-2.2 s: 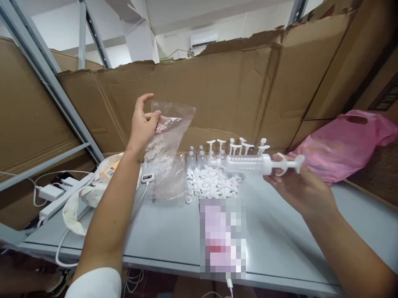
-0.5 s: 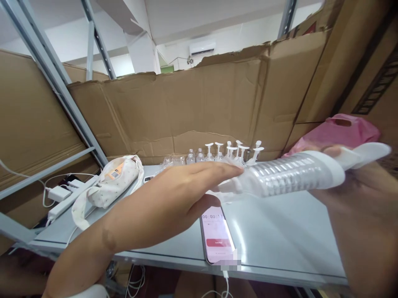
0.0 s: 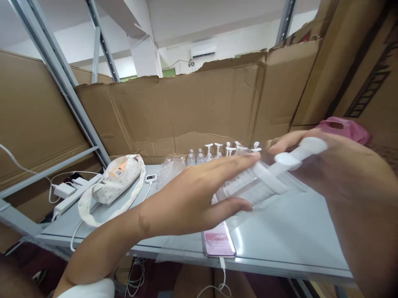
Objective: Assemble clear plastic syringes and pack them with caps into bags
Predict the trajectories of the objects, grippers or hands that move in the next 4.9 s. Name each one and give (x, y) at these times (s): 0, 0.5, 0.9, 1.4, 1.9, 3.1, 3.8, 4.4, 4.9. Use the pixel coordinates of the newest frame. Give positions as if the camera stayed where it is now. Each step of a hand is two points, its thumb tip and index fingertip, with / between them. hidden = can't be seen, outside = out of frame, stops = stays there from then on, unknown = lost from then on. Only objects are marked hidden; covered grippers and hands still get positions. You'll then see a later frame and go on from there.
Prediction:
clear syringe with white plunger: (258, 184) (217, 209) (244, 200) (271, 170) (262, 181) (263, 213) (260, 219) stops
clear plastic bag: (239, 203) (217, 188) (259, 170) (272, 155) (255, 170) (251, 214) (249, 217) stops
handful of small white caps: hidden hidden hidden hidden (189, 179) (203, 161) (210, 174) stops
left hand: (253, 207)/(271, 163) (237, 166)/(233, 123) (237, 136)/(224, 87) (173, 192)/(190, 188) (190, 184)/(195, 178) (205, 164)/(203, 159) (206, 176)/(212, 175) (211, 177)/(214, 176) (212, 175)/(208, 174)
right hand: (310, 133)/(273, 152) (332, 172)/(328, 116) (240, 200)/(238, 165) (274, 153)/(264, 148) (261, 168)/(256, 165) (238, 190)/(230, 187) (235, 201)/(225, 194) stops

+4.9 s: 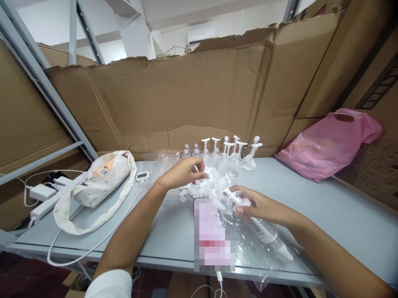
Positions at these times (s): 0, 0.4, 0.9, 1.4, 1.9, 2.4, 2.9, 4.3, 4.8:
clear syringe with white plunger: (261, 226) (261, 225) (265, 225) (261, 217) (259, 214) (259, 216) (260, 217) (245, 227) (239, 229)
clear plastic bag: (249, 223) (249, 223) (253, 223) (253, 216) (253, 215) (253, 217) (254, 219) (237, 226) (232, 221)
handful of small white caps: (206, 174) (206, 173) (219, 193) (235, 217) (253, 244) (255, 248) (255, 249) (243, 264) (239, 266)
left hand: (209, 176)/(203, 175) (206, 168)/(210, 172) (183, 201)/(187, 196) (183, 198)/(190, 191) (183, 196)/(189, 194) (185, 198)/(192, 194) (192, 198)/(194, 198) (205, 182)/(205, 173) (196, 177)/(200, 161)
right hand: (234, 208)/(224, 196) (235, 207)/(224, 195) (240, 205)/(228, 190) (240, 198)/(232, 182) (239, 192)/(235, 182) (238, 193)/(233, 183) (238, 193)/(233, 183) (237, 208)/(221, 193) (230, 167)/(227, 161)

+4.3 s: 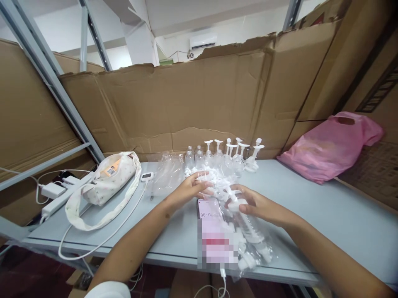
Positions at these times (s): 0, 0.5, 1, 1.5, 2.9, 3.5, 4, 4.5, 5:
clear syringe with white plunger: (248, 224) hidden hidden hidden hidden hidden (307, 198) (300, 186) (292, 172)
clear plastic bag: (239, 223) hidden (226, 208) (251, 221) hidden hidden (303, 193) (318, 189) (288, 170)
handful of small white caps: (245, 259) (235, 255) hidden hidden hidden (324, 258) (293, 196) (294, 191) (295, 186)
left hand: (209, 182)/(208, 173) (200, 176)/(204, 161) (192, 180)/(215, 176) (199, 186)/(220, 186) (219, 191)/(215, 197) (204, 178)/(194, 192) (192, 173)/(186, 183) (191, 180)/(189, 186) (198, 191)/(202, 187)
right hand: (239, 205)/(224, 192) (233, 167)/(230, 162) (265, 152)/(244, 146) (248, 169)/(246, 177) (273, 184)/(274, 189) (318, 156)/(315, 166) (288, 152)/(297, 156) (276, 177)/(278, 177) (249, 167)/(253, 167)

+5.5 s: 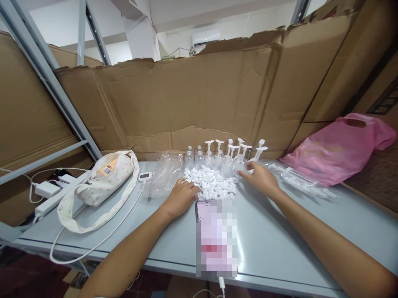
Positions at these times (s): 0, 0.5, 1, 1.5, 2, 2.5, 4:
clear ribbed syringe barrel: (240, 167) (221, 192) (221, 188) (222, 191) (222, 193) (218, 194) (222, 196)
left hand: (196, 195)/(199, 194) (199, 188)/(199, 185) (202, 191)/(203, 181) (204, 190)/(206, 187) (202, 192)/(204, 190) (203, 188)/(202, 201) (204, 197)/(207, 187)
right hand: (239, 170)/(246, 170) (226, 197)/(224, 185) (226, 196)/(223, 181) (235, 194)/(222, 193) (226, 203)/(221, 187) (233, 203)/(219, 203) (224, 202)/(220, 189)

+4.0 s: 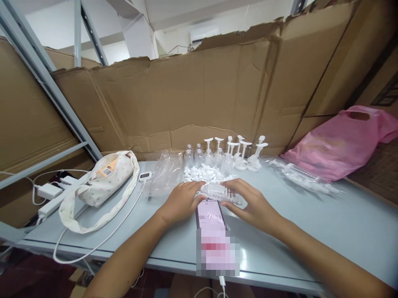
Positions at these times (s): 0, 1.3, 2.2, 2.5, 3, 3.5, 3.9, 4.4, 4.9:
clear ribbed syringe barrel: (221, 194) (224, 192) (217, 184) (210, 179) (211, 178) (218, 179) (217, 183) (216, 186) (219, 189)
white syringe plunger: (256, 156) (256, 156) (253, 163) (257, 162) (255, 166) (240, 173) (239, 180) (235, 184) (236, 185)
small white nozzle cap: (199, 192) hidden (192, 185) (187, 182) (187, 181) (193, 184) (190, 183) (192, 188) (196, 195)
left hand: (204, 195)/(207, 185) (204, 194)/(204, 187) (200, 183)/(198, 182) (194, 179)/(193, 179) (194, 178)/(193, 178) (198, 183)/(196, 184) (197, 184)/(198, 176) (200, 192)/(201, 174) (210, 203)/(207, 185)
right hand: (223, 200)/(219, 187) (233, 172)/(229, 191) (261, 161)/(263, 161) (272, 161)/(276, 160) (266, 162)/(264, 161) (248, 174)/(244, 172) (245, 180)/(243, 180) (239, 182)/(239, 184) (238, 180)/(240, 192)

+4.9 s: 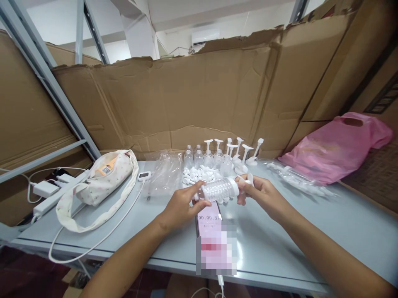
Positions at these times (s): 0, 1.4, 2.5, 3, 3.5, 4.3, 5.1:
clear ribbed syringe barrel: (219, 190) (226, 180) (255, 167) (238, 177) (235, 183) (233, 188) (239, 187)
white syringe plunger: (238, 185) (243, 176) (284, 168) (259, 174) (255, 179) (253, 181) (260, 181)
small white nozzle cap: (197, 195) (204, 183) (225, 165) (212, 177) (208, 188) (209, 194) (214, 196)
clear plastic bag: (167, 174) (162, 181) (178, 244) (210, 240) (224, 248) (209, 247) (207, 248)
left hand: (210, 203)/(207, 185) (143, 190)/(147, 190) (180, 168)/(172, 167) (204, 178)/(198, 177) (199, 170)/(201, 175) (209, 186)/(210, 175) (212, 198)/(212, 179)
right hand: (238, 181)/(240, 193) (255, 167)/(247, 173) (294, 159)/(283, 166) (270, 168)/(265, 174) (264, 171)/(258, 176) (264, 175)/(257, 179) (269, 174)/(262, 179)

